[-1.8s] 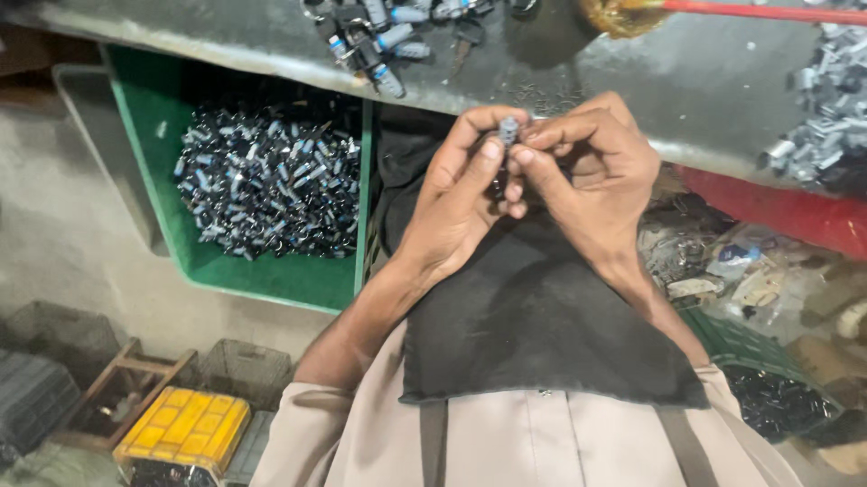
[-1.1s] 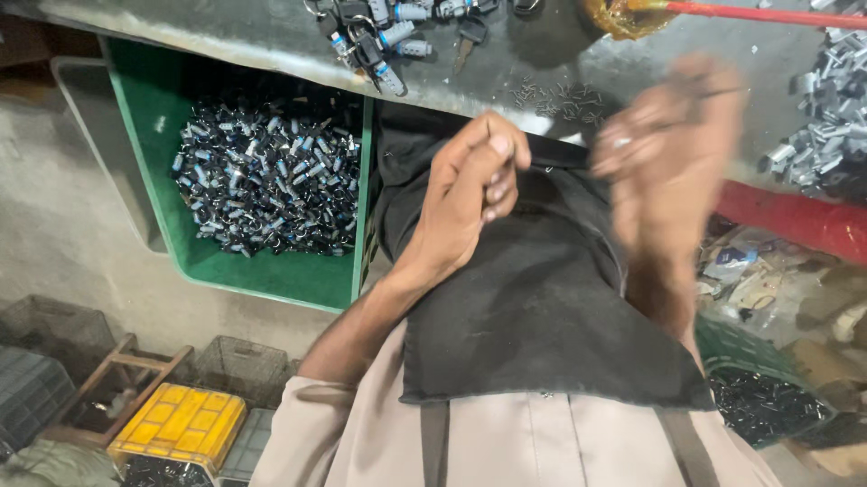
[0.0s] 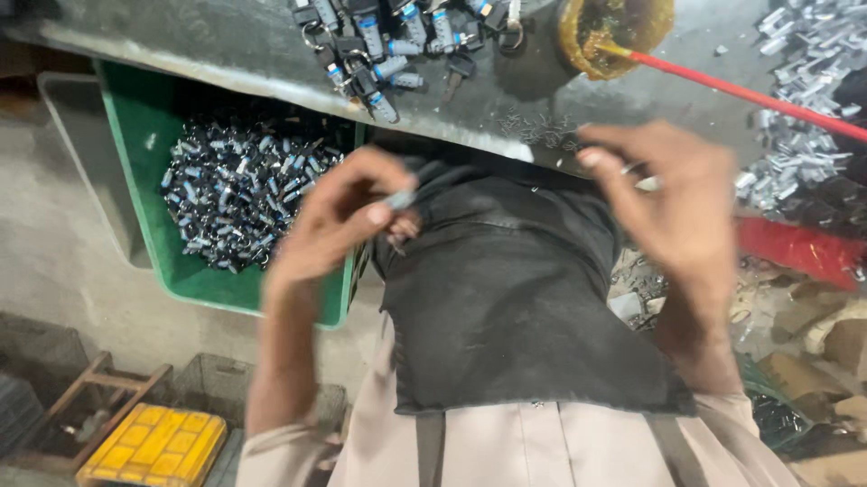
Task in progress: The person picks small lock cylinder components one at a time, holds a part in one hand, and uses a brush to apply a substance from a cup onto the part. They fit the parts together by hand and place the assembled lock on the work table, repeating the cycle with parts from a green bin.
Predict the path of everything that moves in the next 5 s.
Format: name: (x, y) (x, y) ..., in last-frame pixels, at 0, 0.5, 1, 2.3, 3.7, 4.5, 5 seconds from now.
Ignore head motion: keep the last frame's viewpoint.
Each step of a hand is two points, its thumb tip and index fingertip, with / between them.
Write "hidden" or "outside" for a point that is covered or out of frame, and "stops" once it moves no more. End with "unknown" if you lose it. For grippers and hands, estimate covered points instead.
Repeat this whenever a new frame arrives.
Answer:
grey lock cylinder with key: (381, 104) (352, 94) (315, 80) (463, 122) (497, 155) (505, 162) (535, 132)
left hand: (381, 208)/(400, 185) (378, 97)/(392, 79) (307, 56)/(328, 46) (460, 129)/(471, 110) (494, 169)/(479, 155) (499, 175)/(486, 164) (514, 158)/(515, 136)
right hand: (589, 156)/(594, 131) (489, 148)/(497, 106) (486, 153)/(492, 143) (506, 147)/(519, 141) (513, 166)/(530, 169) (521, 173)/(544, 173) (680, 113)/(723, 86)

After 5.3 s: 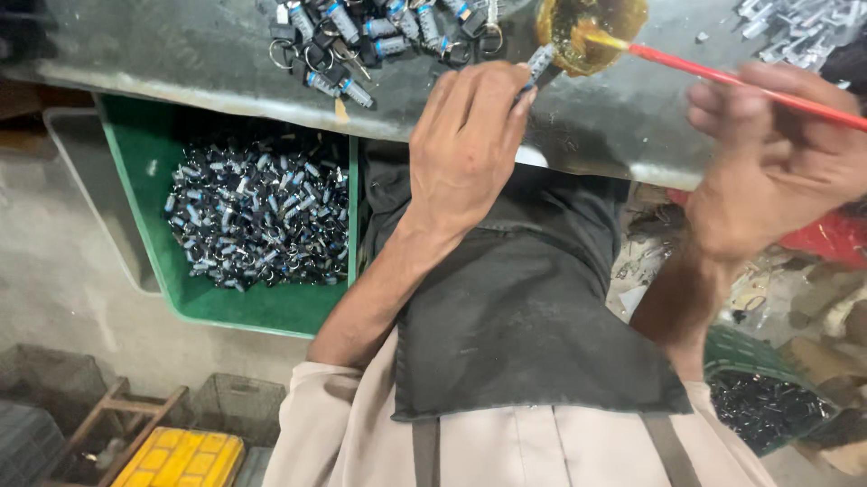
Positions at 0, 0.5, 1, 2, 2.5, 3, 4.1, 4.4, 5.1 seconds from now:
red-handled brush: (732, 82) (690, 65) (690, 65) (690, 65) (690, 65) (714, 105) (631, 67) stops
grey lock cylinder with key: (536, 64) (554, 85) hidden hidden hidden hidden hidden hidden hidden
grey lock cylinder with key: (355, 92) (355, 92) (355, 92) (471, 167) (496, 176) (532, 79) hidden hidden hidden
grey lock cylinder with key: (321, 84) (321, 84) (321, 84) (321, 84) (321, 84) (321, 84) (285, 67) (363, 149) (404, 154)
left hand: (523, 99)/(522, 75) (529, 125)/(521, 103) (311, 174)/(317, 145) (459, 179)/(474, 158) (473, 185)/(495, 165) (499, 96)/(523, 88) (280, 82)/(276, 61) (358, 157)/(374, 150) (431, 154)/(437, 143)
right hand: (743, 84)/(752, 83) (686, 101)/(684, 83) (471, 161)/(468, 120) (487, 183)/(502, 177) (555, 165)/(602, 112) (768, 108)/(763, 109) (476, 169)/(463, 150) (473, 146)/(480, 137) (483, 133)/(490, 136)

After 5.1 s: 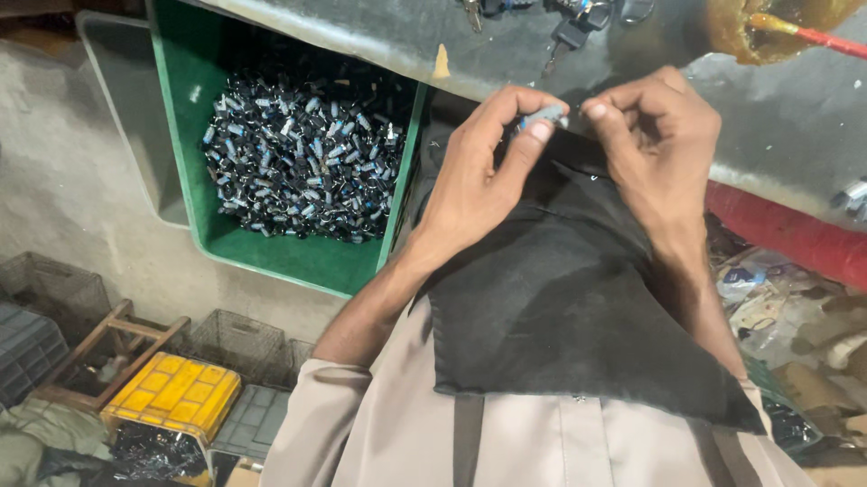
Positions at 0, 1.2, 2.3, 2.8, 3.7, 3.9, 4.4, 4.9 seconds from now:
red-handled brush: (820, 38) (820, 38) (820, 38) (820, 38) outside outside outside outside
grey lock cylinder with key: (540, 119) (565, 116) (604, 132) (609, 136) (699, 54) (714, 66) hidden hidden
left hand: (548, 123)/(554, 113) (561, 124)/(566, 94) (581, 148)/(600, 128) (584, 152)/(605, 133) (639, 65)/(666, 63) (645, 80)/(674, 78) (422, 124)/(421, 106) (520, 73)/(514, 46)
right hand: (597, 109)/(602, 113) (603, 134)/(612, 126) (607, 144)/(628, 142) (612, 148)/(642, 139) outside outside (563, 145)/(572, 100) (574, 155)/(589, 147)

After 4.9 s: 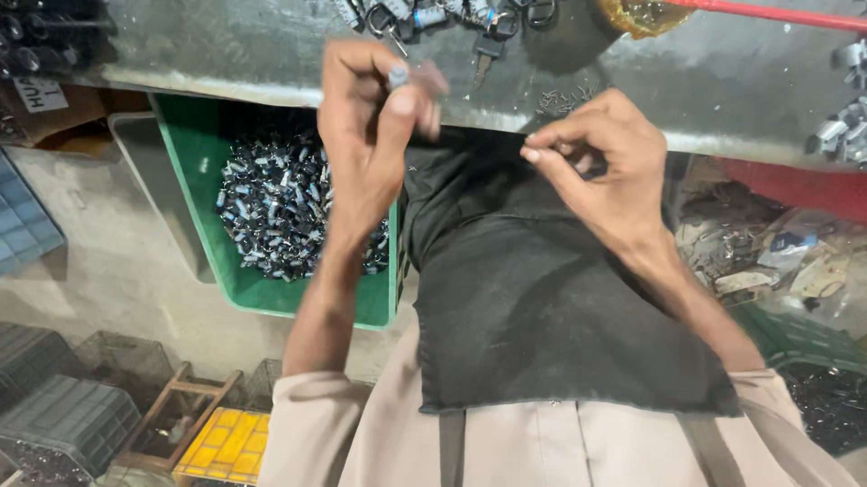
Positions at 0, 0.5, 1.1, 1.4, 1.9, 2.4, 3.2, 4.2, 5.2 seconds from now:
red-handled brush: (772, 12) (772, 12) (772, 12) (772, 12) outside (807, 45) (686, 1) stops
grey lock cylinder with key: (398, 78) (522, 154) (527, 164) (543, 181) (585, 101) (585, 68) hidden hidden hidden
left hand: (434, 89)/(422, 67) (510, 171)/(524, 145) (516, 176)/(532, 157) (527, 180)/(552, 163) (556, 118)/(567, 106) (546, 90)/(574, 75) (426, 65)/(412, 16) (523, 143)/(518, 148) (435, 72)/(428, 31)
right hand: (529, 152)/(540, 141) (536, 169)/(553, 162) (548, 173)/(563, 170) (569, 180)/(621, 121) (824, 52)/(837, 19) (864, 74)/(862, 48) (543, 149)/(536, 120) (538, 157)/(549, 140) (673, 98)/(684, 58)

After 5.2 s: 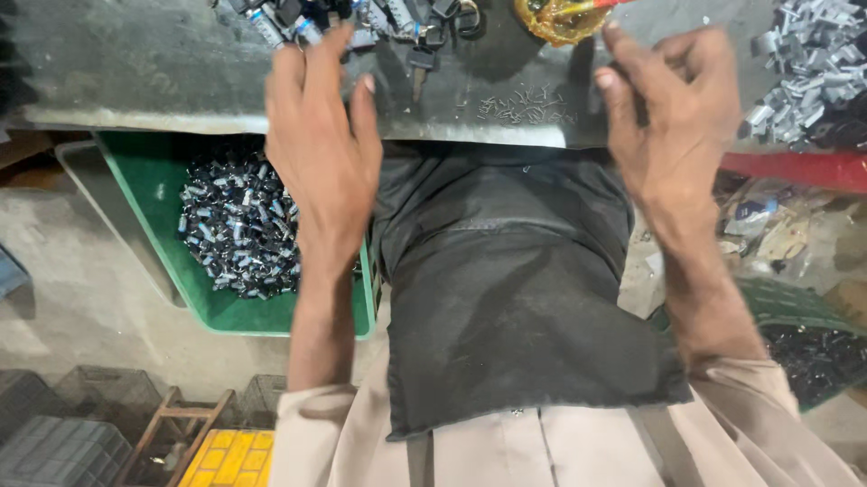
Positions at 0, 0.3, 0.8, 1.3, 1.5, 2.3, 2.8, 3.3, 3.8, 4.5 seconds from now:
red-handled brush: (603, 3) (603, 3) hidden hidden hidden (705, 32) (688, 4) hidden hidden hidden
grey lock cylinder with key: (360, 39) (346, 50) (480, 176) (485, 167) (489, 176) (520, 33) (375, 234) hidden hidden hidden
grey lock cylinder with key: hidden hidden hidden hidden hidden hidden hidden hidden (320, 141) (474, 170)
left hand: (371, 85)/(358, 45) (344, 66)/(328, 37) (466, 176)/(500, 168) (469, 178)/(493, 158) (472, 175)/(505, 165) (483, 64)/(516, 49) (380, 235)/(395, 209) (402, 51)/(402, 49) (328, 130)/(334, 128) (458, 185)/(477, 165)
right hand: (611, 91)/(616, 52) (585, 131)/(609, 58) (588, 168)/(596, 155) (499, 183)/(510, 169) (504, 186)/(533, 156) (805, 46)/(791, 28) (519, 156)/(513, 124) (474, 147)/(474, 138) (509, 162)/(522, 161) (488, 182)/(507, 164)

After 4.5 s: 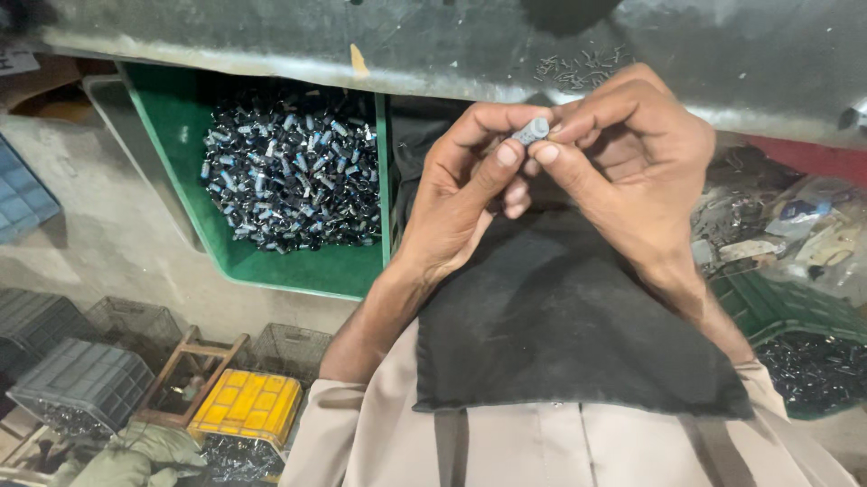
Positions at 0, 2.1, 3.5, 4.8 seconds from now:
grey lock cylinder with key: hidden hidden (473, 117) (576, 128)
left hand: (512, 149)/(533, 129) outside (477, 130)/(496, 110) (546, 145)/(565, 122)
right hand: (545, 149)/(571, 129) (642, 147)/(643, 76) (681, 144)/(693, 104) (702, 94)/(790, 16)

